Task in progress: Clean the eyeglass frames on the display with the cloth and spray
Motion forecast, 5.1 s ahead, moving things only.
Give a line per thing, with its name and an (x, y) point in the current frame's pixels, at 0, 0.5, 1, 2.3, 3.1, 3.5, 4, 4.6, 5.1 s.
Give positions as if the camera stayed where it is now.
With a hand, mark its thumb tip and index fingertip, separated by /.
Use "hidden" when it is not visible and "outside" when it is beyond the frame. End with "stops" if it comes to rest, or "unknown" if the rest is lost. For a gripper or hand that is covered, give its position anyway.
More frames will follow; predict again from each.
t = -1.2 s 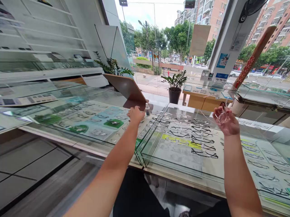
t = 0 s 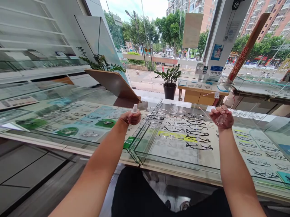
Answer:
pink thin-rimmed eyeglasses: (225, 112) (199, 107) (180, 114) (179, 115) (186, 111) (189, 110) (192, 109) (193, 109) (194, 107)
small spray bottle: (135, 112) (164, 107) (173, 115) (173, 114) (175, 115) (129, 99) (121, 107) (113, 106) (114, 106)
left hand: (135, 104)/(131, 113) (157, 93)/(161, 110) (175, 108)/(173, 120) (177, 107)/(172, 119) (178, 109)/(173, 121) (134, 100)/(132, 96) (126, 107)/(120, 104) (122, 107)/(120, 106) (119, 106)/(120, 103)
right hand: (228, 111)/(224, 113) (201, 107)/(201, 109) (180, 113)/(183, 116) (178, 115)/(182, 118) (186, 109)/(188, 113) (189, 109)/(191, 111) (193, 108)/(195, 110) stops

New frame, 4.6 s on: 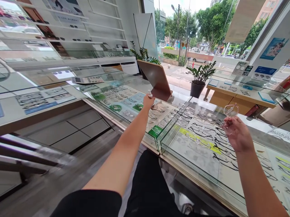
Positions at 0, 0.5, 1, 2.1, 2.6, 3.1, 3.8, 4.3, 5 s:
pink thin-rimmed eyeglasses: (230, 118) (232, 117) (231, 117) (249, 89) (261, 88) (264, 85) stops
beige cleaning cloth: (158, 107) (158, 107) (158, 107) (225, 105) (236, 105) (237, 110) (237, 110) (240, 111) (240, 109)
left hand: (154, 97)/(153, 96) (153, 96)/(154, 94) (155, 107)/(155, 108) (226, 83)/(225, 89) (252, 85)/(242, 99) (264, 103)/(251, 102) (260, 111)/(251, 107) (268, 100)/(251, 107) (268, 105)/(258, 105)
right hand: (231, 118)/(231, 120) (234, 118)/(233, 119) (234, 117)/(231, 119) (250, 85)/(247, 90) (256, 86)/(256, 91) (266, 86)/(261, 92) (266, 87)/(256, 94) (265, 87)/(256, 93) (267, 87)/(259, 92)

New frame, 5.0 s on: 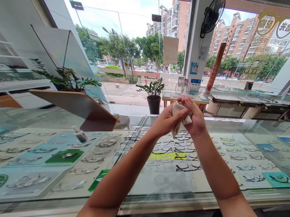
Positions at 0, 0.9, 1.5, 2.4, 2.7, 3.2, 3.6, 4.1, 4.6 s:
left hand: (189, 109)/(188, 109) (189, 109)/(188, 110) (189, 110)/(187, 112) (189, 110)/(187, 112) (189, 110)/(187, 112) (189, 110)/(187, 112) (190, 110)/(187, 111) (190, 111)/(188, 107) (183, 107)/(182, 112)

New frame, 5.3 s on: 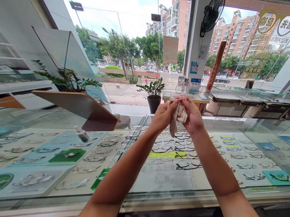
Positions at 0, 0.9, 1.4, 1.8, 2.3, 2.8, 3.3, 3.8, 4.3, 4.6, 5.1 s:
pink thin-rimmed eyeglasses: (182, 98) (176, 107) (176, 107) (176, 107) (175, 107) (172, 108) stops
beige cleaning cloth: (177, 116) (167, 110) (167, 111) (167, 111) (167, 112) stops
left hand: (180, 100)/(181, 108) (170, 102)/(172, 104) (173, 103)/(172, 102) (173, 105)/(172, 100) (169, 100)/(170, 103) (173, 96)/(169, 101) (174, 107)/(173, 102) (169, 94)/(167, 103) (175, 101)/(170, 101) (171, 93)/(166, 104) (174, 105)/(171, 100)
right hand: (181, 96)/(182, 100) (176, 106)/(180, 108) (176, 106)/(178, 108) (175, 106)/(177, 108) (173, 107)/(175, 109) (169, 109)/(170, 111) (172, 106)/(174, 109) (170, 108)/(172, 110) (170, 109)/(170, 108) (168, 110)/(169, 111) (170, 108)/(171, 109)

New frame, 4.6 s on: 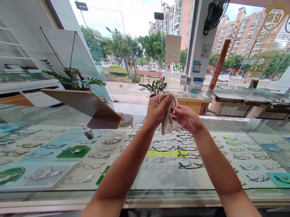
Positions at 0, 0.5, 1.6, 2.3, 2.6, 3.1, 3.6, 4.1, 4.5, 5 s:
pink thin-rimmed eyeglasses: (174, 107) (175, 105) (178, 98) (174, 97) (182, 97) (188, 104) (188, 111) (187, 101) (180, 91) (179, 91)
beige cleaning cloth: (168, 113) (169, 112) (170, 110) (167, 109) (174, 116) (160, 101) (164, 107) (158, 102) (151, 99) (153, 98)
left hand: (175, 92)/(170, 103) (178, 104)/(174, 99) (167, 87)/(179, 94) (161, 84)/(175, 89) (177, 93)/(184, 97) (179, 104)/(171, 86) (186, 115)/(181, 92) (179, 105)/(167, 84) (175, 101)/(157, 83) (175, 96)/(158, 83)
right hand: (171, 108)/(172, 110) (173, 107)/(175, 108) (177, 102)/(178, 107) (170, 106)/(170, 110) (183, 98)/(183, 104) (190, 100)/(190, 106) (188, 106)/(190, 113) (211, 87)/(207, 94) (220, 93)/(209, 98) (187, 100)/(196, 86)

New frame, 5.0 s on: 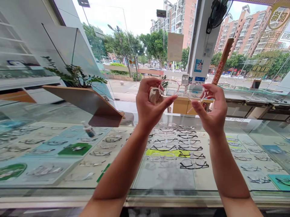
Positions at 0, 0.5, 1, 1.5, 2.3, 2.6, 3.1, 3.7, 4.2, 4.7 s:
beige cleaning cloth: (155, 96) (156, 96) (156, 95) (155, 94) (155, 95) (158, 96) (161, 97) (160, 97) (162, 98) (159, 97)
left hand: (179, 96)/(161, 81) (176, 95)/(163, 83) (177, 99)/(164, 83) (177, 100)/(163, 83) (177, 101)/(164, 84) (176, 98)/(166, 86) (178, 98)/(169, 90) (180, 99)/(166, 88) (181, 101)/(169, 88) (177, 98)/(167, 86)
right hand: (191, 100)/(200, 85) (193, 97)/(200, 86) (190, 99)/(195, 90) (188, 99)/(192, 91) (187, 100)/(191, 92) (189, 97)/(196, 87) (191, 97)/(198, 84) (192, 97)/(196, 88) (190, 99)/(195, 89) (191, 98)/(197, 87)

